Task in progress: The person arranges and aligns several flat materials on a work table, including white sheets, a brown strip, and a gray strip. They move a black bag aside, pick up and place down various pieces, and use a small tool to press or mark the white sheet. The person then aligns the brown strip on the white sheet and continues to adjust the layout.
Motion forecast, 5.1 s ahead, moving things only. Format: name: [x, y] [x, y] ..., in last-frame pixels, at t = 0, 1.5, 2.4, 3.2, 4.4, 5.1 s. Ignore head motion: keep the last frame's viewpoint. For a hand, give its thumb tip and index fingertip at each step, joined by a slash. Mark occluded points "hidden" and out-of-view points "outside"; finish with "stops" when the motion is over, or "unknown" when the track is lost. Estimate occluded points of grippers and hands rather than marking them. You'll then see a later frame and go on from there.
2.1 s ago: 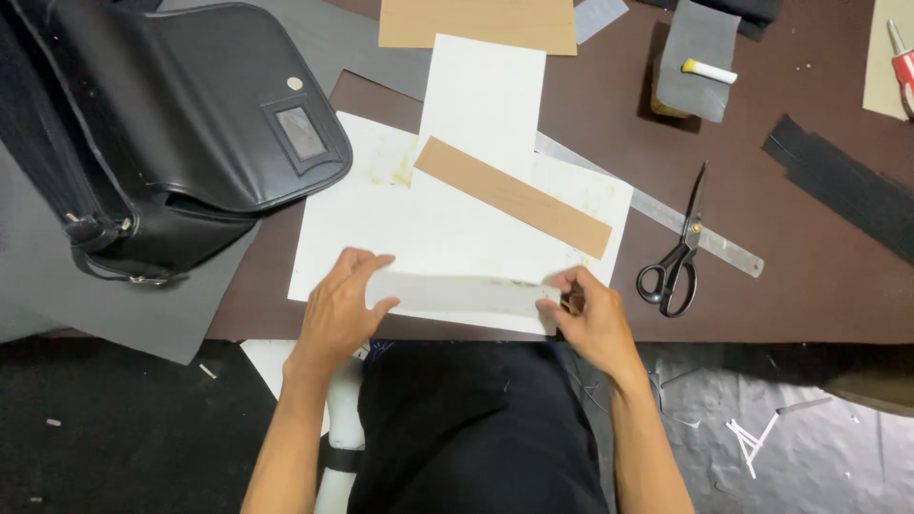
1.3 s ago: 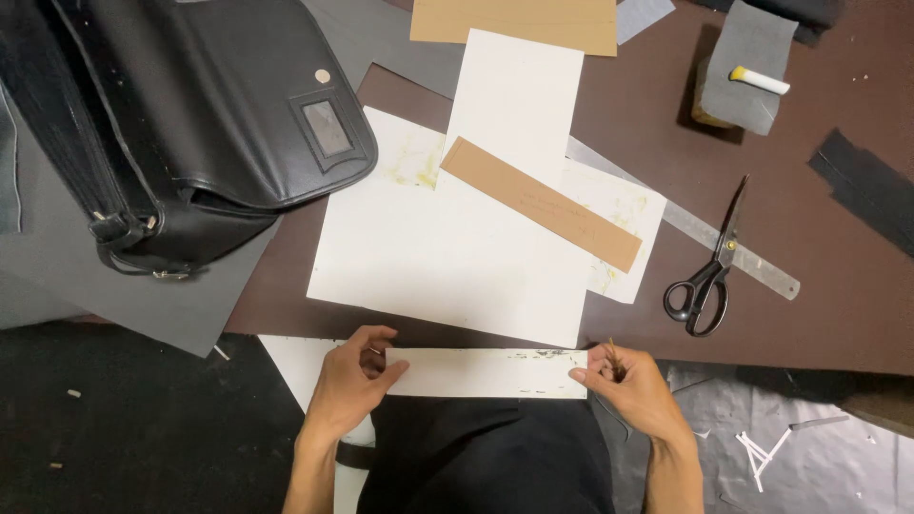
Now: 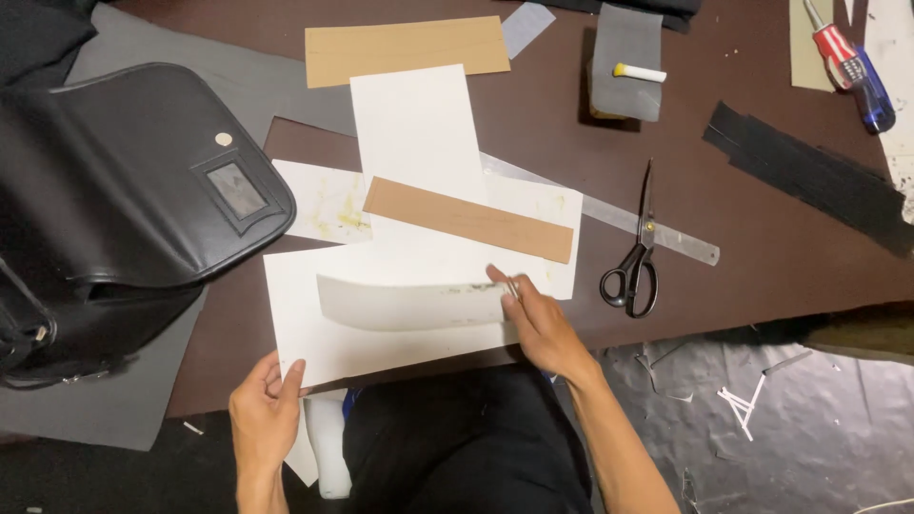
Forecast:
white stained paper strip: [414, 306] [449, 321] stops
T-shaped white sheet: [417, 254] [424, 236] stops
small two-pronged metal tool: [513, 288] [567, 295] [570, 288] stops
left hand: [299, 364]/[292, 345] [399, 339]/[390, 312] [396, 356]/[396, 336] stops
right hand: [508, 294]/[516, 303] [534, 309]/[542, 306] [531, 321]/[548, 312] stops

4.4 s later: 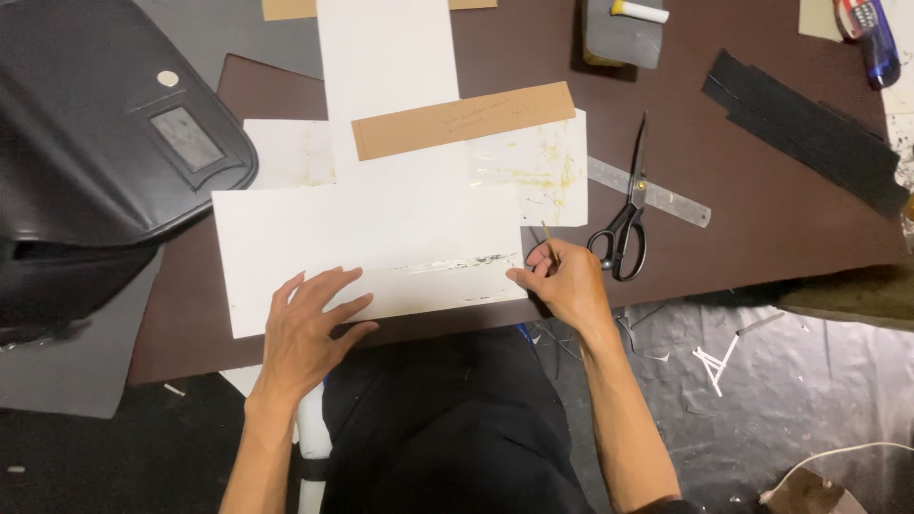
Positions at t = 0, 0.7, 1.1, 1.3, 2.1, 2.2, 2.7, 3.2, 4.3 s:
small two-pronged metal tool: [550, 247] [551, 248] [549, 248] [548, 249] [520, 247] [515, 250] [508, 253] [516, 248] [521, 245]
left hand: [373, 325]/[373, 302] [371, 321]/[372, 304] [373, 320]/[373, 304] [373, 318]/[374, 304] [392, 300]/[391, 303] [409, 304]/[406, 296] [453, 373]/[450, 286] [461, 366]/[449, 283] [442, 370]/[447, 280]
right hand: [516, 283]/[531, 272] [515, 283]/[529, 271] [514, 282]/[528, 271] [515, 282]/[527, 271] [511, 279]/[519, 261] [507, 279]/[513, 262] stops

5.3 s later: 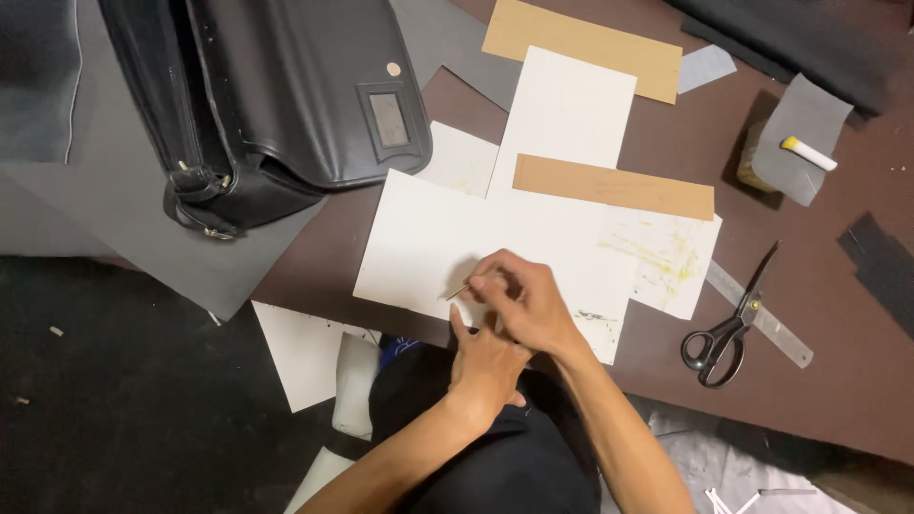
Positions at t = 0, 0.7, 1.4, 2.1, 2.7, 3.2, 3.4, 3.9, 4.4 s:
white stained paper strip: [554, 327] [569, 326] [575, 329] [530, 314] [522, 317] [523, 319] [523, 317] [530, 319] [520, 351]
narrow brown cardboard strip: [614, 187] [614, 187] [614, 187] [614, 187] [614, 187] [614, 187] [614, 187] [615, 178] [529, 267]
small two-pronged metal tool: [466, 287] [439, 296] [475, 261] [547, 297] [537, 294] [699, 322] [668, 232] hidden hidden
left hand: [524, 409]/[530, 328] [520, 403]/[516, 332] [524, 404]/[542, 328] [527, 398]/[547, 325] [529, 406]/[553, 321] [527, 403]/[546, 325] [529, 403]/[546, 324] [533, 396]/[548, 322] [525, 390]/[527, 332]
right hand: [470, 281]/[470, 279] [434, 294]/[444, 301] [455, 258]/[456, 262] [554, 298]/[547, 299] [553, 301]/[539, 296] [724, 311]/[708, 312] [671, 237]/[660, 219] [614, 208]/[636, 169] [532, 287]/[539, 251]

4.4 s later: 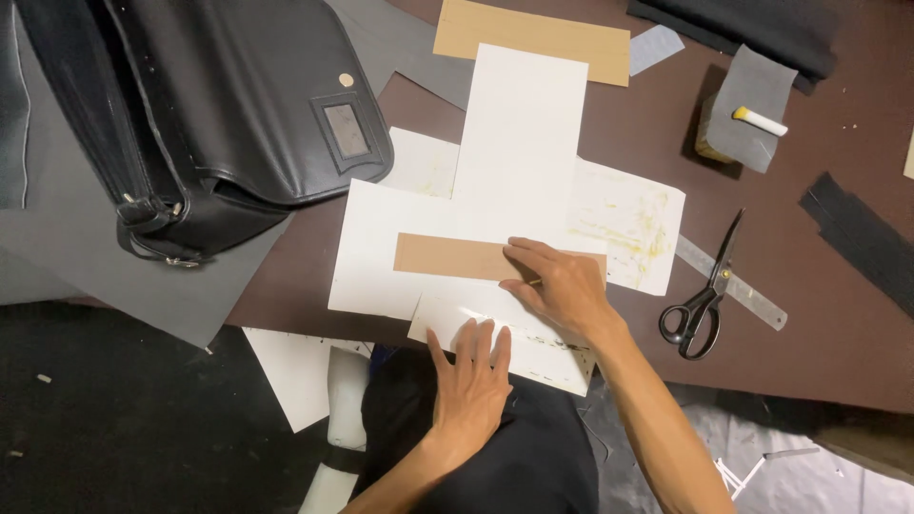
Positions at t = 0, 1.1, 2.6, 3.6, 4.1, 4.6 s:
white stained paper strip: [500, 346] [623, 169] [627, 162] stops
narrow brown cardboard strip: [500, 261] [502, 265] [502, 269] [488, 311] stops
left hand: [509, 383]/[504, 326] [390, 255]/[378, 232] [417, 274]/[415, 238] [404, 317]/[400, 285] stops
right hand: [503, 281]/[508, 244] [638, 228]/[655, 217] [602, 292]/[611, 271] [591, 333]/[605, 322] stops

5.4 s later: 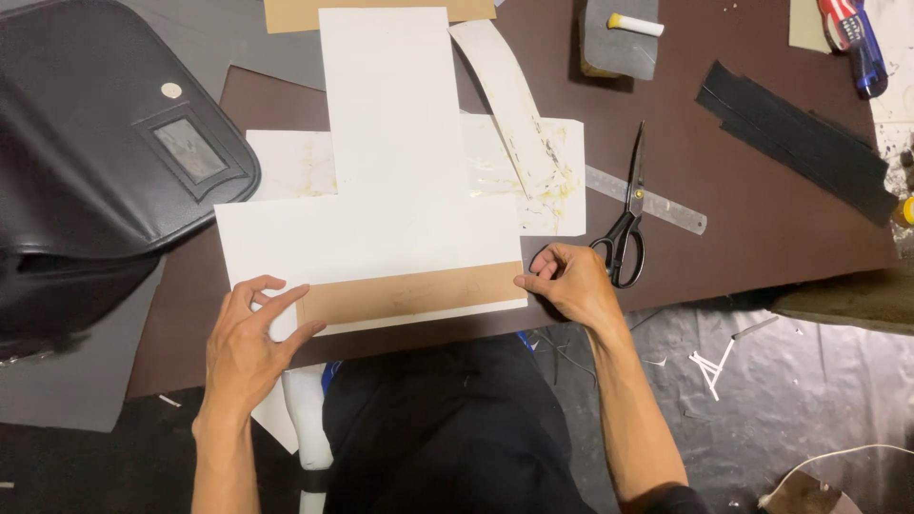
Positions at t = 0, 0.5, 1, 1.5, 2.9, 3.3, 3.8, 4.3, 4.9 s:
left hand: [318, 329]/[305, 295] [429, 357]/[399, 297] [420, 354]/[400, 296] [408, 347]/[402, 294] [405, 350]/[399, 295] [396, 353]/[397, 296] [393, 354]/[396, 297] [396, 354]/[396, 296] [412, 355]/[384, 293]

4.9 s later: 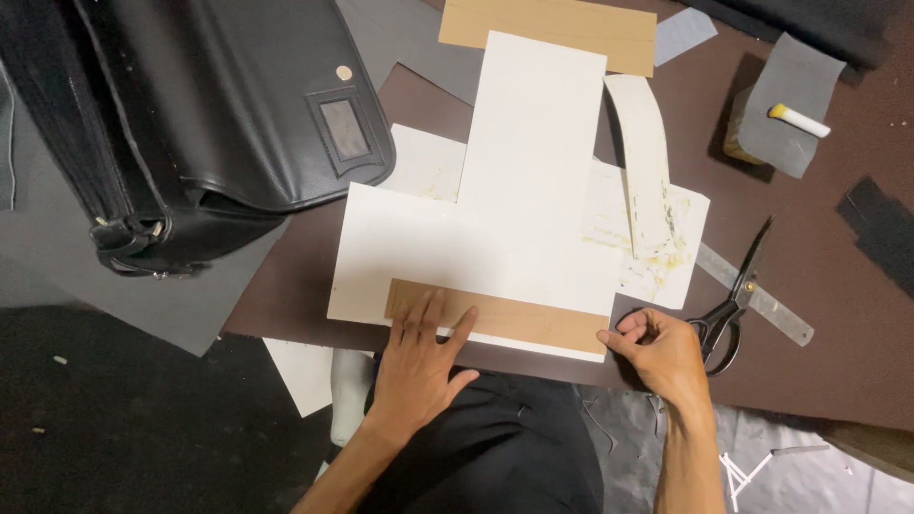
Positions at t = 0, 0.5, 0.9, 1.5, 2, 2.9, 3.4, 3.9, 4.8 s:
small two-pronged metal tool: hidden hidden [675, 319] [377, 304] [377, 307] [404, 266] [433, 281] [397, 275] hidden
left hand: [478, 374]/[474, 308] [489, 372]/[463, 300] [495, 383]/[487, 306] [491, 374]/[468, 307] [488, 375]/[459, 309] [488, 378]/[486, 307] [487, 379]/[487, 303] [485, 380]/[485, 308] [492, 388]/[477, 320]
right hand: [599, 333]/[622, 341] [599, 344]/[618, 338] [625, 323]/[642, 320] [379, 299]/[391, 306] [370, 305]/[383, 309] [387, 274]/[400, 276] [419, 283]/[430, 286] [393, 276]/[401, 280] [526, 347]/[531, 310]

